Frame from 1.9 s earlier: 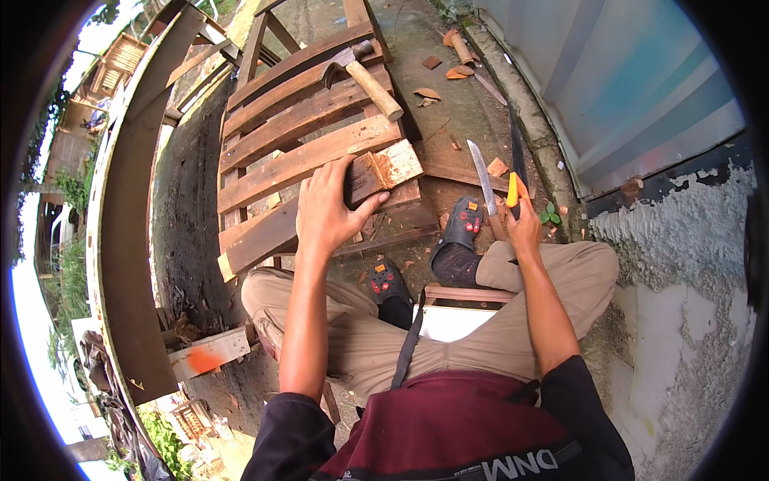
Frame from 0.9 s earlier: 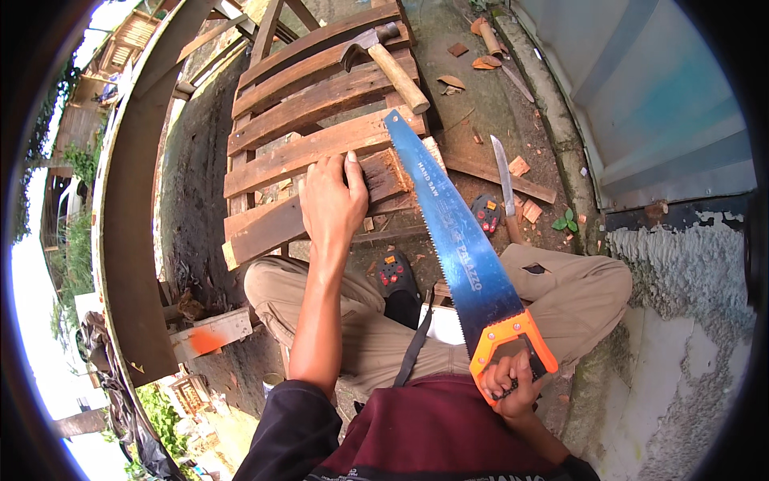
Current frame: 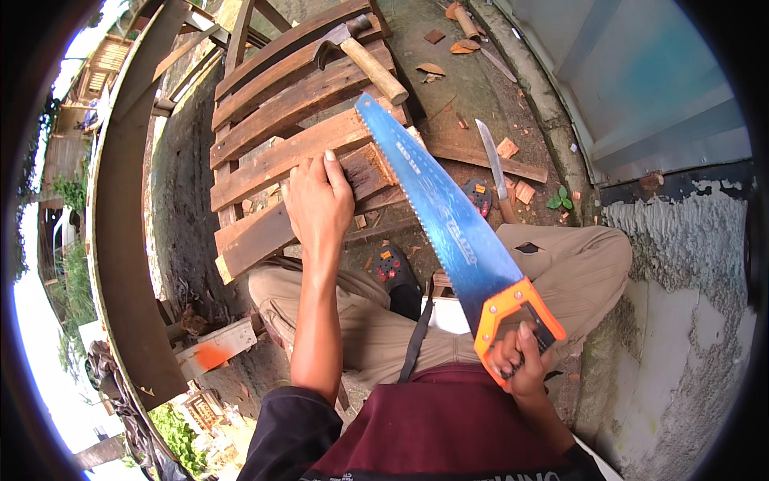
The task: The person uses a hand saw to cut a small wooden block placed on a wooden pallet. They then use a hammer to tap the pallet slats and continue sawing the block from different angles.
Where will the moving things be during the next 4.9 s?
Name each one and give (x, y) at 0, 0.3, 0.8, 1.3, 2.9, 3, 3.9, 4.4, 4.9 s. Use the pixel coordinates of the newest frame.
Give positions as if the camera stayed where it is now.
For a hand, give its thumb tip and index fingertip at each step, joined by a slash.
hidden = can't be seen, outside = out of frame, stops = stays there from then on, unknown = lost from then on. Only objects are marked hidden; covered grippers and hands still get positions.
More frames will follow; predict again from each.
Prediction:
hand saw with blue blade and orange handle: (451, 228) (433, 172) (432, 178) (433, 182) (438, 192) (430, 163) (426, 164) (419, 157) (427, 173)
dark wooden plank with notched ends: (315, 202) (318, 198) (318, 198) (317, 197) (317, 204) (317, 199) (316, 194) (313, 194) (307, 186)
left hand: (333, 153)/(330, 160) (332, 151)/(330, 157) (331, 150)/(329, 159) (327, 146)/(324, 158) (329, 150)/(327, 159) (329, 147)/(328, 156) (328, 144)/(326, 154) (326, 146)/(326, 156) (318, 142)/(319, 158)
right hand: (522, 319)/(515, 331) (499, 252)/(498, 283) (499, 266)/(500, 293) (502, 268)/(503, 288) (509, 272)/(512, 286) (496, 245)/(500, 261) (490, 235)/(493, 255) (485, 223)/(493, 248) (493, 239)/(502, 265)

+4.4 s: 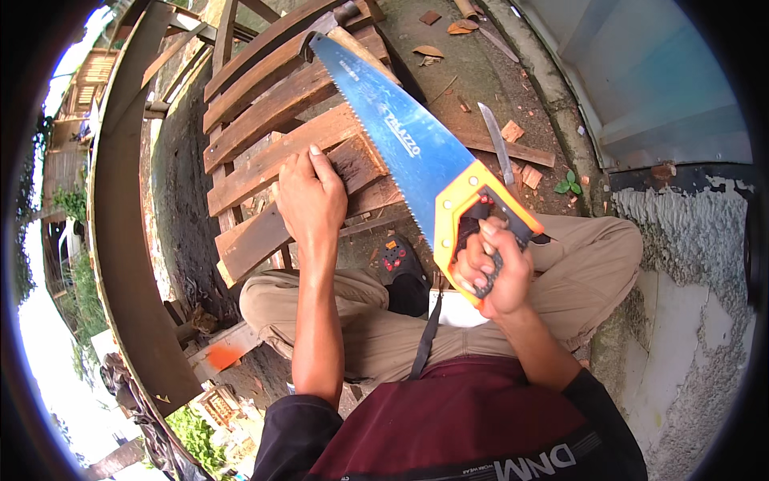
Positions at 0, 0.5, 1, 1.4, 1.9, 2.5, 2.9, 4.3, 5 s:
hand saw with blue blade and orange handle: (416, 154) (425, 171) (406, 133) (448, 208) (531, 168) (541, 178) (464, 216) (462, 195) (493, 187)
dark wooden plank with notched ends: (308, 198) (302, 191) (301, 189) (317, 203) (327, 200) (327, 200) (318, 205) (314, 195) (323, 148)
claw hammer with wooden handle: (353, 46) (353, 46) (353, 46) (353, 46) (340, 57) (315, 50) (309, 57) stops
left hand: (316, 148)/(318, 158) (308, 145)/(312, 160) (304, 145)/(309, 161) (325, 159)/(328, 172) (351, 85)/(319, 100) (317, 76)/(295, 79) (340, 189)/(315, 179) (333, 166)/(321, 167) (365, 112)/(342, 108)
right hand: (489, 222)/(498, 248) (498, 238)/(509, 265) (459, 192)/(471, 214) (515, 291)/(519, 308) (553, 246)/(549, 262) (582, 267)/(566, 291) (529, 289)/(521, 317) (524, 265)/(527, 289) (556, 265)/(551, 288)

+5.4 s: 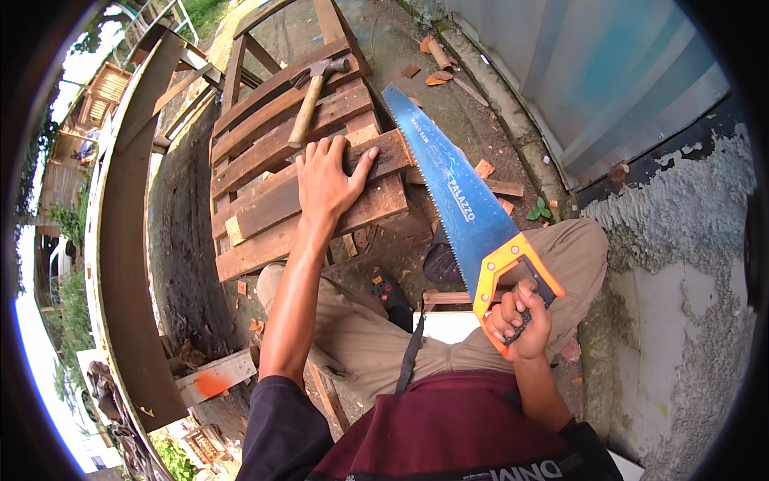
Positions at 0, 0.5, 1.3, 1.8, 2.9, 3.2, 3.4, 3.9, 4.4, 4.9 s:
hand saw with blue blade and orange handle: (466, 207) (456, 227) (429, 147) (431, 160) (445, 203) (427, 140) (443, 199) (440, 191) (440, 185) (434, 147)
left hand: (373, 152)/(345, 145) (345, 139)/(339, 141) (342, 143)/(340, 135) (376, 162)/(349, 138) (394, 188)/(359, 150) (395, 181)/(359, 142) (395, 188)/(360, 148) (395, 188)/(359, 148) (396, 178)/(359, 138) (400, 181)/(362, 143)
right hand: (526, 285)/(526, 305) (499, 325)/(502, 340) (469, 232)/(476, 248) (484, 243)/(488, 259) (495, 287)/(498, 302) (471, 224)/(474, 243) (497, 286)/(499, 302) (492, 281)/(496, 297) (490, 269)/(494, 287) (478, 235)/(481, 254)

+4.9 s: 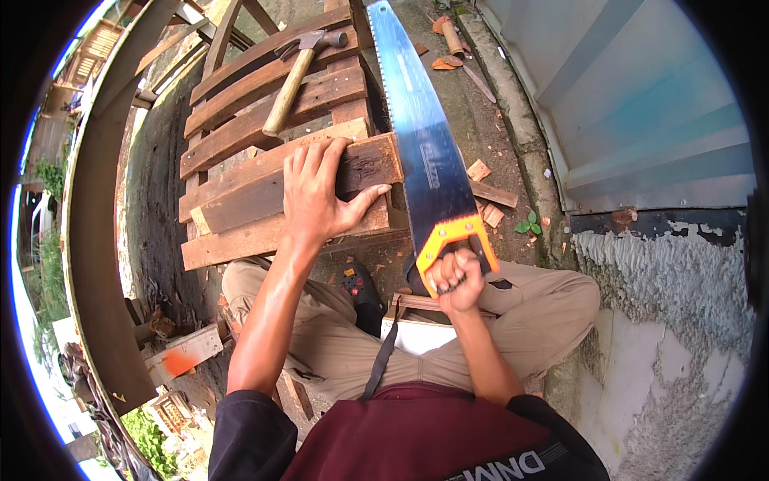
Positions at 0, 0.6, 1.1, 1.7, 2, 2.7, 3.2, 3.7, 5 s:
hand saw with blue blade and orange handle: (428, 150) (431, 149) (432, 188) (436, 217) (430, 201) (435, 181) (426, 153) stops
dark wooden plank with notched ends: (310, 183) (309, 185) (307, 185) (309, 187) (311, 165) (305, 162) (303, 160) (301, 162) (300, 154)
left hand: (383, 191)/(344, 144) (381, 189)/(342, 140) (380, 191)/(340, 144) (384, 192)/(343, 143) (373, 166)/(335, 123) (372, 160)/(333, 120) (371, 153)/(335, 114) (368, 152)/(331, 114) (370, 141)/(331, 108)
right hand: (461, 256)/(461, 276) (459, 255)/(458, 273) (466, 297)/(467, 312) (469, 312)/(470, 328) (474, 310)/(477, 325) (489, 270)/(495, 296) (468, 226)/(477, 255) (472, 222)/(479, 250) (475, 222)/(483, 249)

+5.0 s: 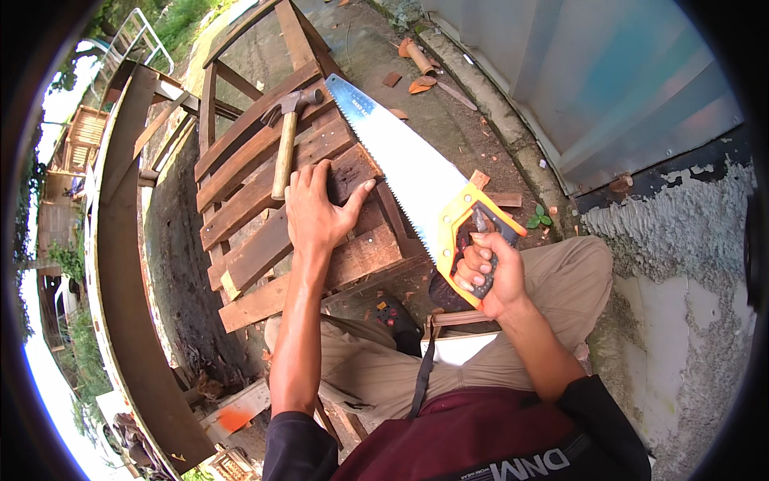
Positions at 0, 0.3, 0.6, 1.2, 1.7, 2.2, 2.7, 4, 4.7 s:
hand saw with blue blade and orange handle: (421, 180) (440, 215) (437, 216) (437, 206) (505, 214) (486, 179) stops
dark wooden plank with notched ends: (310, 212) (312, 212) (309, 214) (308, 208) (308, 209) (299, 205) (297, 204) (313, 244) (285, 210)
long knife with wooden handle: (462, 178) (462, 178) (462, 178) (462, 178) (462, 178) (462, 178) (480, 208) (486, 189) (493, 190)
left hand: (368, 186)/(326, 164) (367, 191)/(326, 169) (362, 195)/(321, 173) (361, 181)/(319, 161) (361, 180)/(318, 165) (353, 153)/(329, 166) (351, 154)/(323, 164) (370, 213)/(353, 181) (298, 159)/(307, 174)
right hand: (478, 235)/(492, 257) (513, 289)/(523, 308) (514, 285)/(527, 304) (505, 262)/(520, 282) (567, 311)/(574, 329) (491, 220)/(499, 208) (479, 239)/(486, 230) (471, 218)/(479, 211) (486, 229)/(489, 229)

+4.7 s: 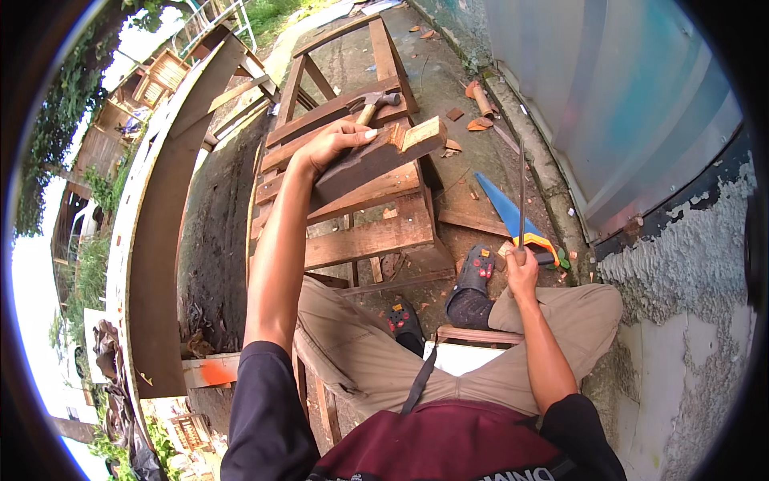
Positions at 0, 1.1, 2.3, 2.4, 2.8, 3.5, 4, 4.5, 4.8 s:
hand saw with blue blade and orange handle: (514, 219) (515, 213) (487, 225) (482, 223) (482, 265) (467, 212) (466, 200) (468, 219) (461, 184)
dark wooden plank with notched ends: (351, 171) (362, 201) (367, 203) (366, 206) (363, 208) (365, 203) stops
long knife with wooden handle: (521, 210) (492, 242) hidden hidden hidden hidden hidden hidden hidden
left hand: (374, 134)/(376, 149) (406, 197)/(399, 176) (417, 205)/(394, 172) (418, 205)/(394, 173) (420, 207)/(393, 176) (418, 199)/(390, 169) stops
right hand: (509, 251)/(512, 252) (521, 270)/(531, 250) (552, 295)/(530, 305) (542, 292)/(522, 301) (545, 352)/(525, 362) (528, 275)/(511, 289) (524, 254)/(509, 271) (534, 288)/(515, 306) (522, 243)/(503, 262)

